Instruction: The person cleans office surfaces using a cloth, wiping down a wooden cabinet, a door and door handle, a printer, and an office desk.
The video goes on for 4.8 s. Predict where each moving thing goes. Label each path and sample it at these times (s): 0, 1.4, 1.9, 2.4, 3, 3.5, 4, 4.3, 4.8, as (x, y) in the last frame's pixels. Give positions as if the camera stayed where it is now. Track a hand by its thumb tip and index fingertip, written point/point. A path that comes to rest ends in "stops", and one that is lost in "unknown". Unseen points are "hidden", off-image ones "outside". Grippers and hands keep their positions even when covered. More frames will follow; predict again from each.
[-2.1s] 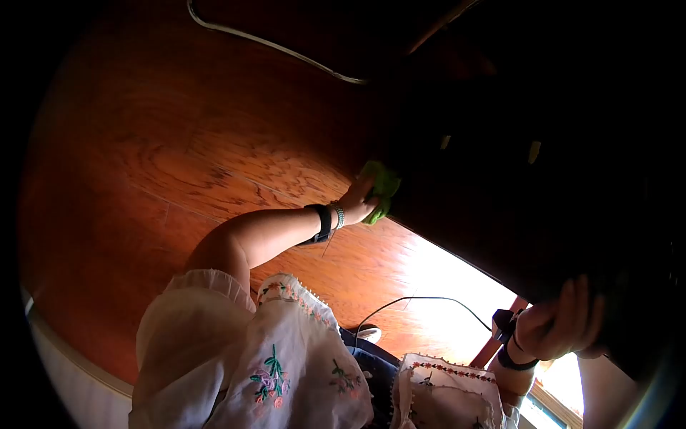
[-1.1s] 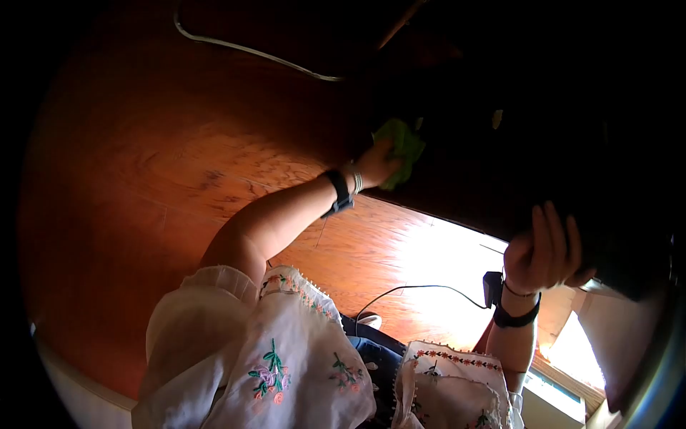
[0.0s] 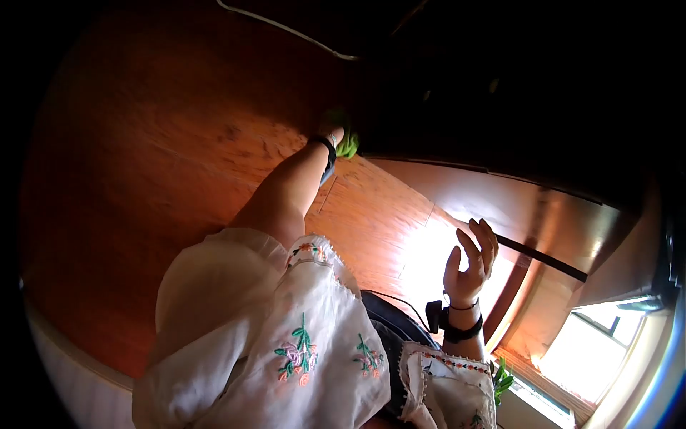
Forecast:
green cloth: (343, 137) (500, 233) (549, 266) (551, 286) (570, 285) (550, 283) (598, 287) (616, 293) (613, 313)
left hand: (345, 112)/(348, 116) (493, 233)/(495, 220) (566, 323)/(576, 327) (588, 306)/(604, 311) (589, 312)/(605, 310) (577, 333)/(592, 326) (618, 324)/(631, 326) (600, 311)/(613, 310) (585, 304)/(596, 297)
right hand: (460, 246)/(459, 233) (510, 247)/(506, 226) (549, 271)/(551, 260) (551, 287)/(551, 284) (572, 274)/(576, 280) (555, 278)/(551, 278) (597, 286)/(604, 287) (610, 291)/(617, 295) (615, 303)/(618, 307)

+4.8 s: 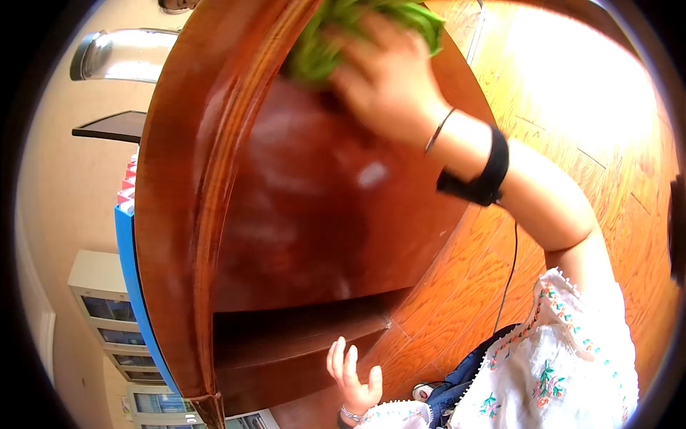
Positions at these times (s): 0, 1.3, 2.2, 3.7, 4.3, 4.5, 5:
green cloth: (348, 30) (254, 253) (491, 67) (264, 206) (423, 174) (505, 100) (430, 187)
left hand: (380, 364)/(356, 345) (393, 364)/(380, 342) (412, 361)/(401, 339) (419, 355)/(411, 325) (417, 359)/(410, 335) (419, 365)/(410, 343) (393, 334)/(375, 312)
right hand: (324, 100)/(307, 66) (253, 295)/(230, 297) (444, 98)/(457, 73) (258, 210)/(234, 205) (426, 176)/(415, 152) (481, 103)/(483, 85) (401, 246)/(385, 223)

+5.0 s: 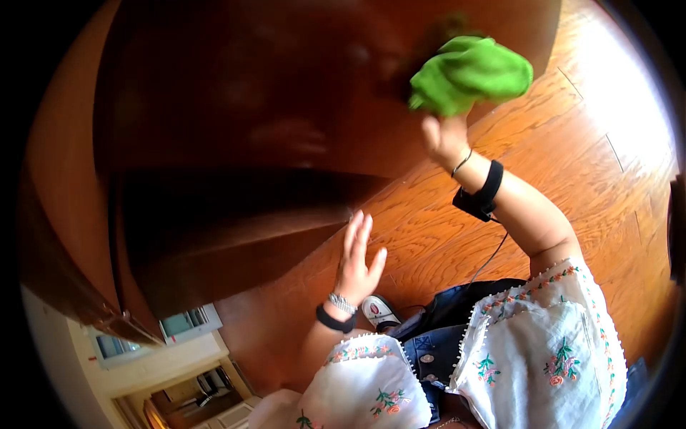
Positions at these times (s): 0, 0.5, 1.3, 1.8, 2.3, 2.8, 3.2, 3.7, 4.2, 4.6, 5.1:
green cloth: (467, 75) (384, 169) (412, 141) (415, 166) (407, 133) (409, 154) (432, 68) (434, 131) (445, 132) (410, 154) (385, 133)
left hand: (378, 237)/(362, 205) (372, 179)/(370, 174) (372, 167)/(365, 163) (403, 175)/(408, 167) (358, 155)/(356, 147) (390, 160)/(394, 152) (387, 92)/(395, 84) (409, 144)/(414, 141) (409, 148)/(416, 146) (370, 165)/(376, 161) (350, 149)/(349, 144)
right hand: (411, 130)/(400, 97) (409, 181)/(394, 177) (400, 170)/(387, 154) (436, 183)/(426, 176) (400, 153)/(389, 146) (431, 167)/(417, 164) (426, 89)/(419, 72) (453, 146)/(441, 138) (450, 143)/(445, 134) (422, 171)/(415, 162) (392, 151)/(388, 141)

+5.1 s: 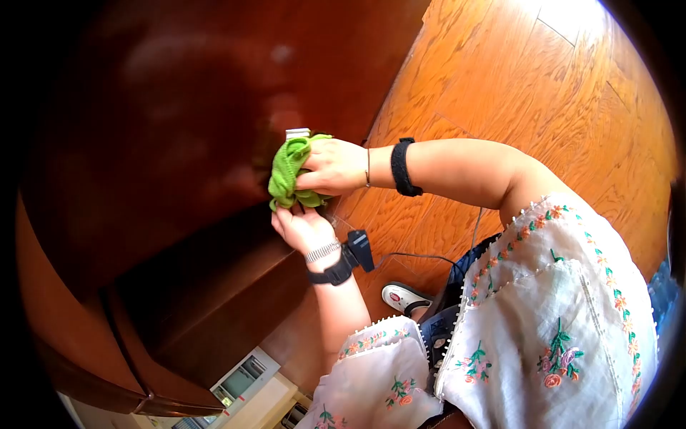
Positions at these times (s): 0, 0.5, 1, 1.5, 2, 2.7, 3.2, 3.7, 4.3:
green cloth: (294, 171) (324, 60) (366, 87) (361, 77) outside (365, 75) (356, 70) outside outside
left hand: (277, 202)/(276, 195) (334, 97)/(308, 83) (373, 113)/(346, 97) (369, 90)/(343, 81) (344, 55)/(319, 21) (376, 119)/(366, 96) (368, 109)/(344, 79) (256, 51)/(211, 28) (288, 41)/(260, 17)
right hand: (305, 185)/(295, 183) (346, 60)/(340, 32) (359, 96)/(359, 94) (361, 65)/(372, 61) (327, 6)/outside (371, 85)/(371, 76) (350, 55)/(353, 54) (112, 34)/(118, 5) outside

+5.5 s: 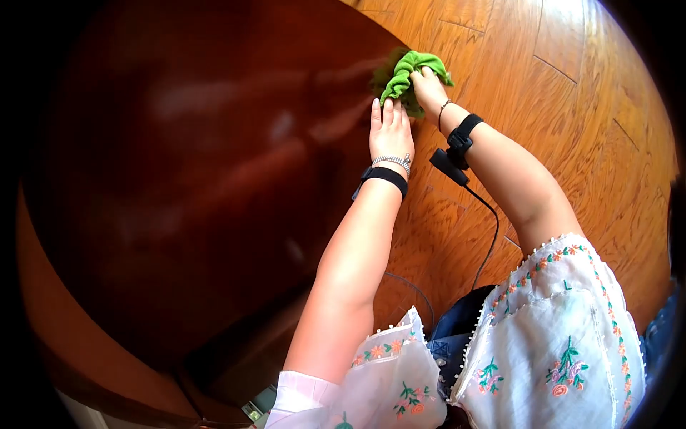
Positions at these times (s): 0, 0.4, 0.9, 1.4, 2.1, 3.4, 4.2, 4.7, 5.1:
green cloth: (414, 76) (402, 126) (361, 163) (310, 161) (247, 109) (222, 246) (363, 160) (214, 181) (347, 157)
left hand: (403, 127)/(399, 104) (386, 177)/(385, 155) (356, 201)/(345, 181) (326, 179)/(286, 170) (287, 125)/(262, 127) (239, 257)/(212, 243) (327, 229)/(304, 219) (316, 235)/(300, 222) (314, 235)/(299, 224)
right hand: (410, 73)/(408, 71) (400, 126)/(402, 126) (355, 164)/(358, 161) (309, 158)/(311, 138) (259, 130)/(247, 108) (194, 240)/(189, 234) (354, 156)/(358, 155) (201, 172)/(205, 160) (333, 153)/(330, 153)

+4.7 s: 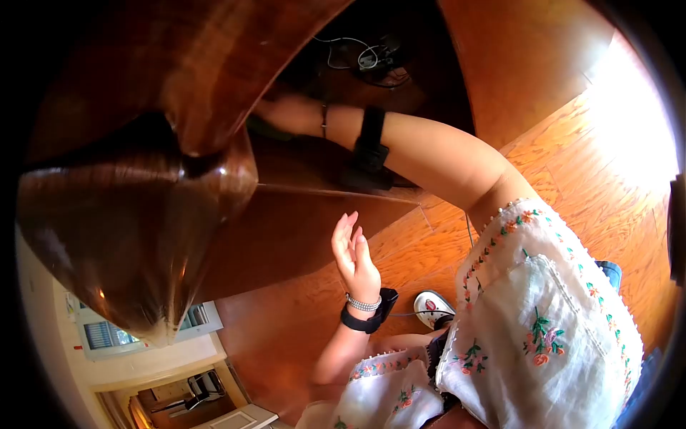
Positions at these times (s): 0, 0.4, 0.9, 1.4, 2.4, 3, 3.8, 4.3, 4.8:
green cloth: (268, 128) (401, 176) (346, 185) (336, 22) hidden hidden hidden hidden hidden
left hand: (359, 235)/(346, 214) (355, 235)/(343, 215) (366, 213)/(359, 194) (310, 2)/outside (256, 8)/outside (406, 89)/(401, 78) (420, 117)/(428, 115) outside (378, 66)/(387, 63)
right hand: (261, 108)/(268, 102) (390, 165)/(385, 165) (348, 182)/(333, 173) (389, 118)/(370, 46) (478, 132)/(462, 103) (521, 138)/(503, 116) (529, 144)/(512, 124) (467, 127)/(444, 105) (509, 133)/(489, 109)

